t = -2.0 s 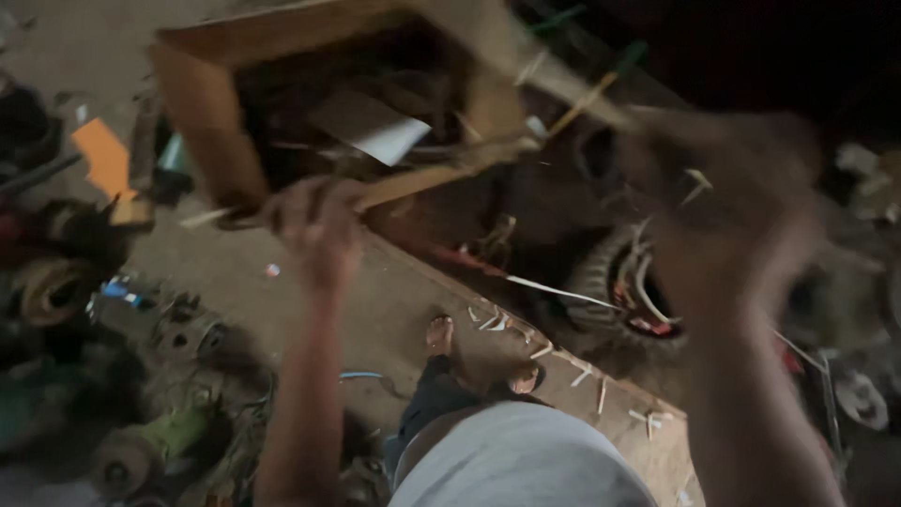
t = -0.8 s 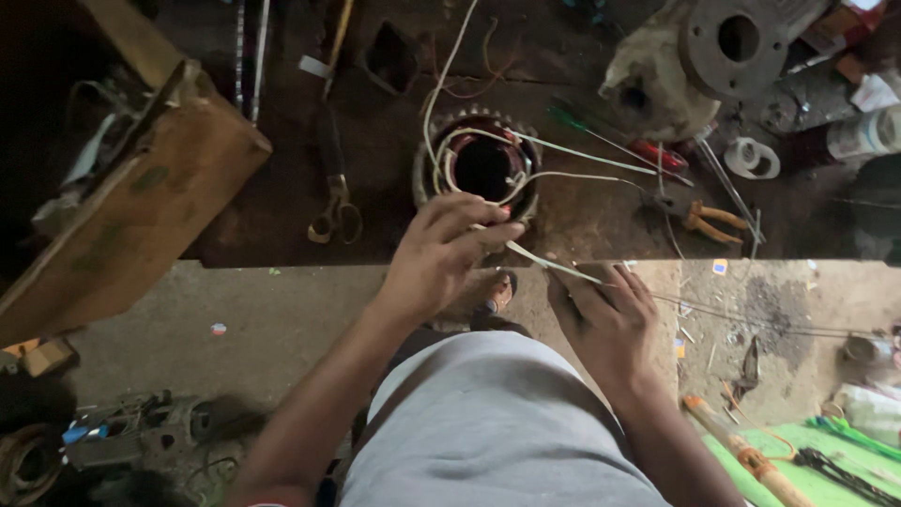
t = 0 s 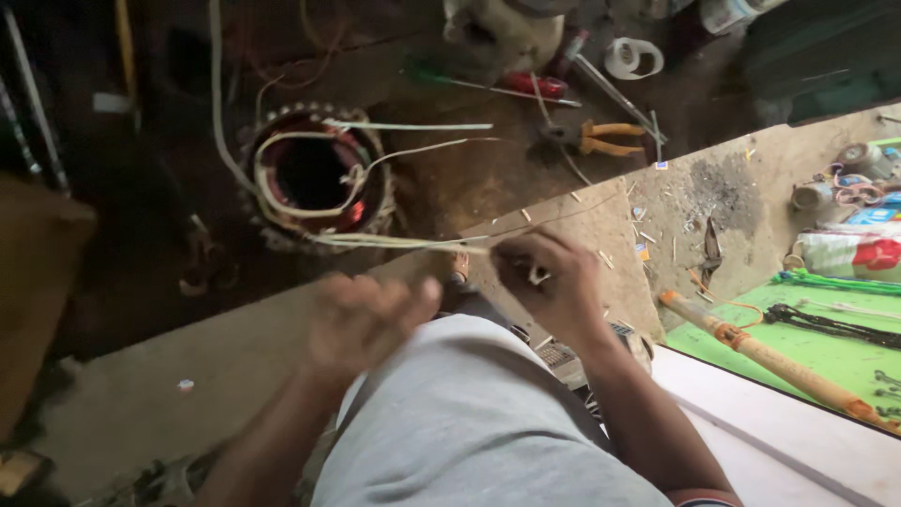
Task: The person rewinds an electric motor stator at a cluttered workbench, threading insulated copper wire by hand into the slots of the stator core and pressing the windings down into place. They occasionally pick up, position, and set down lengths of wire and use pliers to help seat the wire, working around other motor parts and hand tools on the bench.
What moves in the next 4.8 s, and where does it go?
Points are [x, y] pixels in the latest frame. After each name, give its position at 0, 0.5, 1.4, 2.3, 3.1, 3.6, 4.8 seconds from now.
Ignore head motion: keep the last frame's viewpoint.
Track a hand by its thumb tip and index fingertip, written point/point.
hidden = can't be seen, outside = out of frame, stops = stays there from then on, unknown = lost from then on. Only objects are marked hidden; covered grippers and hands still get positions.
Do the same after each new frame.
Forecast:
long cream insulation sleeve: [415, 245] [480, 235] [607, 130] [626, 145] outside outside [720, 179]
orange-handled pliers: [594, 138] [594, 138] [619, 155] [619, 125] [615, 131] stops
left hand: [407, 276]/[436, 262] [546, 232]/[547, 213] [653, 111]/[652, 99] [658, 180]/[672, 165] [639, 243]/[672, 218] [720, 206]/[749, 193] [524, 235]/[539, 196]
right hand: [499, 264]/[497, 250] [571, 195]/[568, 181] [634, 190]/[624, 169] [627, 151]/[617, 140] [806, 161]/[806, 144] [833, 213]/[862, 197] [628, 208]/[640, 190]

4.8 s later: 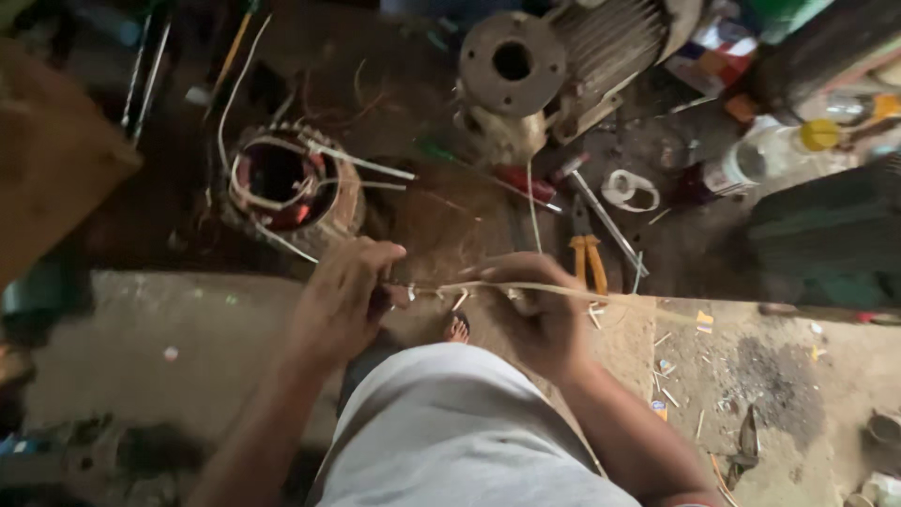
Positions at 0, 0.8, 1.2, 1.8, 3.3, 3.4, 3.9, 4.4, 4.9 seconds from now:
long cream insulation sleeve: [570, 292] [344, 248] [271, 255] [198, 208] [173, 247] stops
left hand: [397, 287]/[396, 248] [299, 218]/[296, 206] [252, 249]/[248, 218] [252, 306]/[246, 246] [264, 258]/[243, 275] [265, 257]/[244, 275] [272, 247]/[258, 274] [294, 232]/[279, 257] [296, 236]/[279, 261]
right hand: [482, 291]/[490, 275] [288, 280]/[300, 233] [309, 306]/[309, 293] [328, 316]/[322, 312] [348, 224]/[352, 211] [356, 224]/[361, 197] [421, 253]/[425, 239] [419, 268]/[423, 254] [418, 273]/[423, 262]

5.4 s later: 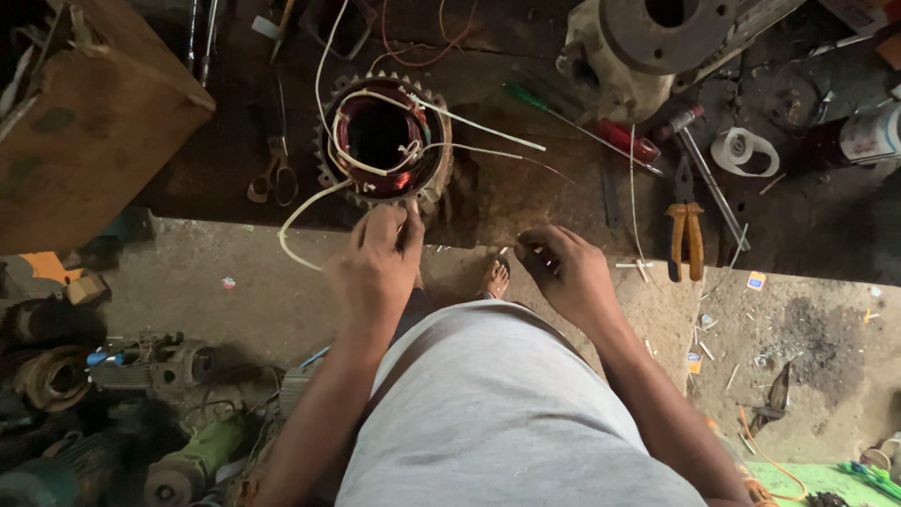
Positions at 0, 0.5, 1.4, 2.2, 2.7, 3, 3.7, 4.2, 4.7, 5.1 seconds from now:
long cream insulation sleeve: [290, 221] [289, 222] [286, 221] [402, 165] [423, 173] [425, 168] [412, 160] stops
left hand: [417, 208]/[398, 224] [416, 193]/[403, 206] [424, 186]/[407, 181] [397, 177]/[396, 157] [380, 194]/[413, 175] [375, 194]/[417, 173] [386, 186]/[423, 158] [372, 193]/[399, 172] [373, 192]/[400, 172] [383, 190]/[394, 177]
right hand: [521, 253]/[525, 239] [470, 187]/[480, 153] [479, 172]/[475, 142] [610, 236]/[611, 230] [604, 240]/[605, 231] [562, 248]/[562, 225] [473, 166]/[468, 155] [494, 183]/[472, 153] [483, 176]/[473, 151] [483, 181]/[468, 151]

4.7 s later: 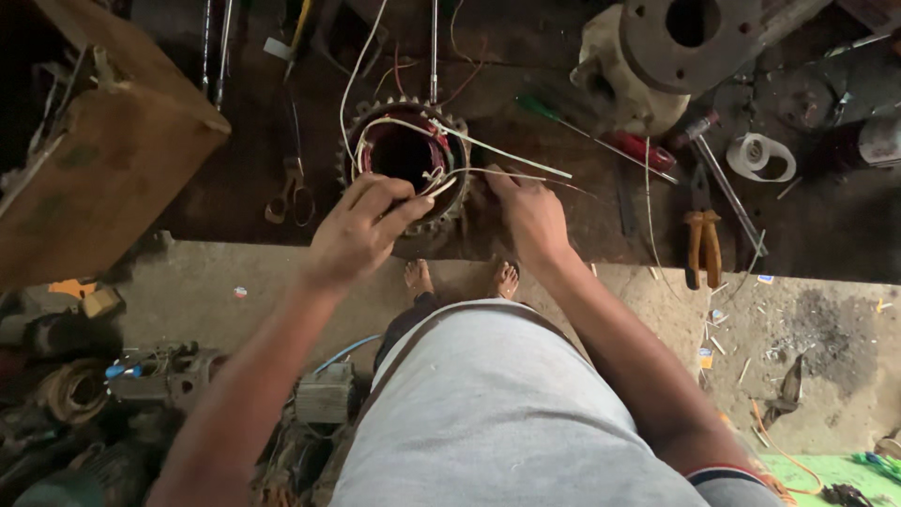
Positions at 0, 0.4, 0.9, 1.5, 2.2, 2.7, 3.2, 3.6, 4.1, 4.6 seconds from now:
long cream insulation sleeve: [438, 190] [435, 191] [435, 187] [439, 191] [438, 193] [428, 208] [427, 200] [461, 202] [472, 205] [475, 205]
left hand: [400, 217]/[428, 199] [410, 214]/[422, 204] [424, 209]/[426, 199] [404, 224]/[431, 203] [441, 216]/[423, 172] [412, 213]/[407, 188] [405, 216]/[399, 195] [430, 199]/[403, 206] [437, 204]/[412, 203] [437, 200]/[414, 203]
right hand: [504, 194]/[493, 169] [505, 199]/[489, 169] [492, 187]/[486, 171] [500, 207]/[487, 172] [552, 264]/[539, 251] [548, 313]/[542, 295] [540, 317]/[529, 299] [550, 314]/[540, 300] [565, 307]/[558, 297] [570, 308]/[557, 298]

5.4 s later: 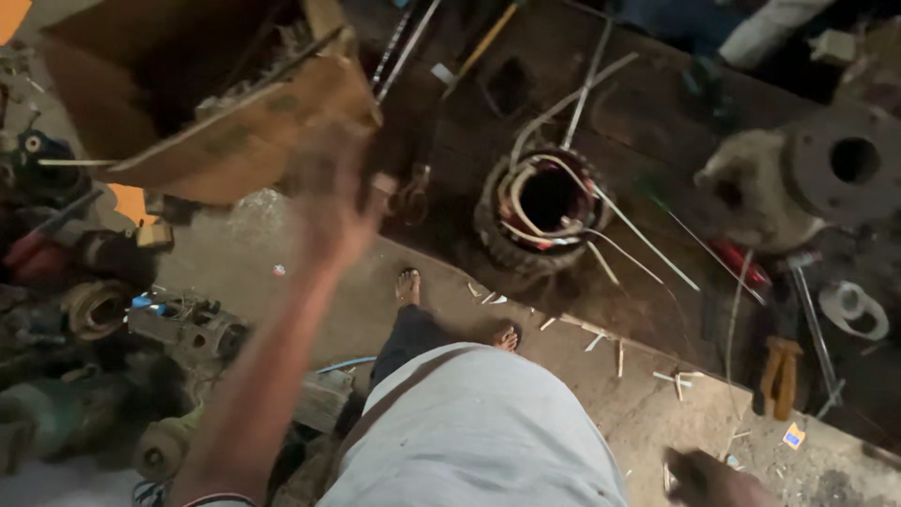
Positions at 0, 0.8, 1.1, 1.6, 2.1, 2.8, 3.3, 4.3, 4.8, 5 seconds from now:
brown cardboard box: [211, 92] [233, 107] [284, 116] [301, 124] [304, 124] [248, 99] [257, 107] stops
shorter cream insulation sleeve: [77, 163] [77, 163] [77, 163] [77, 163] [57, 155] [351, 156] [603, 203] [689, 243] [575, 275] [471, 265]
left hand: [387, 188]/[356, 135] [254, 233]/[262, 196] [270, 252]/[278, 210] [273, 252]/[268, 200] [247, 226]/[253, 201] [297, 162]/[289, 106] [563, 177]/[581, 179] [573, 172]/[583, 184] [586, 316]/[616, 301] [532, 317]/[552, 295]
right hand: [671, 449]/[676, 441] [277, 167]/[270, 145] [295, 167]/[299, 161] [232, 111]/[219, 97] [184, 163]/[163, 152] [427, 258]/[425, 217] [623, 278]/[633, 260] [682, 302]/[702, 288] [611, 336]/[636, 306] [558, 326]/[571, 295]

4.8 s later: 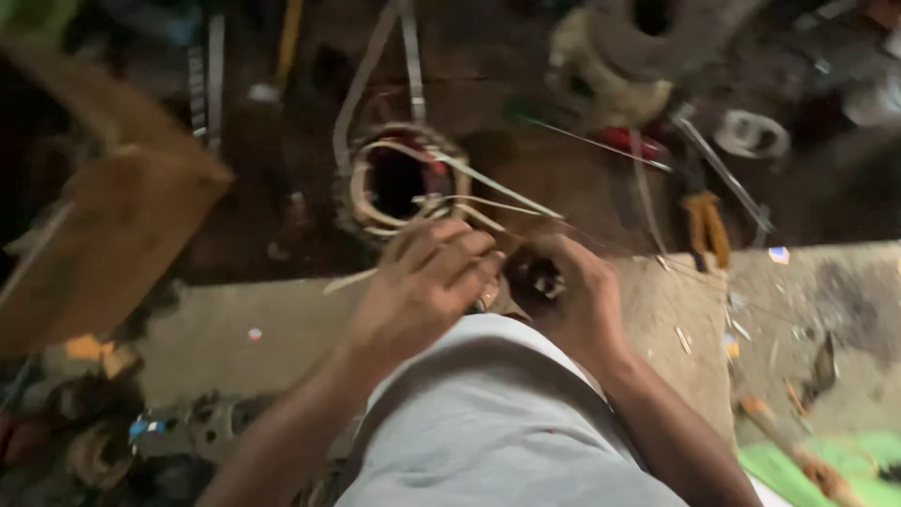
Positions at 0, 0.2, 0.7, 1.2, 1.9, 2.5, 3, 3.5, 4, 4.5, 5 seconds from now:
shorter cream insulation sleeve: [408, 268] [330, 300] [203, 276] [219, 245] [228, 224] [230, 256] [854, 399] outside outside outside [770, 225]
brass-handled scissors: [296, 218] [296, 218] [296, 218] [311, 266] [321, 280] [293, 218] [306, 216] stops
left hand: [474, 281]/[495, 254] [426, 307]/[435, 276] [227, 272]/[229, 269] [240, 213]/[224, 208] [257, 199]/[261, 188] [287, 263]/[287, 267] [570, 243]/[589, 209] [794, 311]/[854, 299] [809, 293]/[872, 282] [821, 285]/[868, 256] [564, 193]/[609, 163]
right hand: [517, 284]/[524, 244] [465, 297]/[462, 262] [292, 288]/[292, 272] [268, 260]/[295, 264] [314, 293]/[314, 277] [301, 262]/[309, 264] [848, 415]/[832, 378] outside outside [827, 296]/[849, 290] [651, 210]/[657, 193]

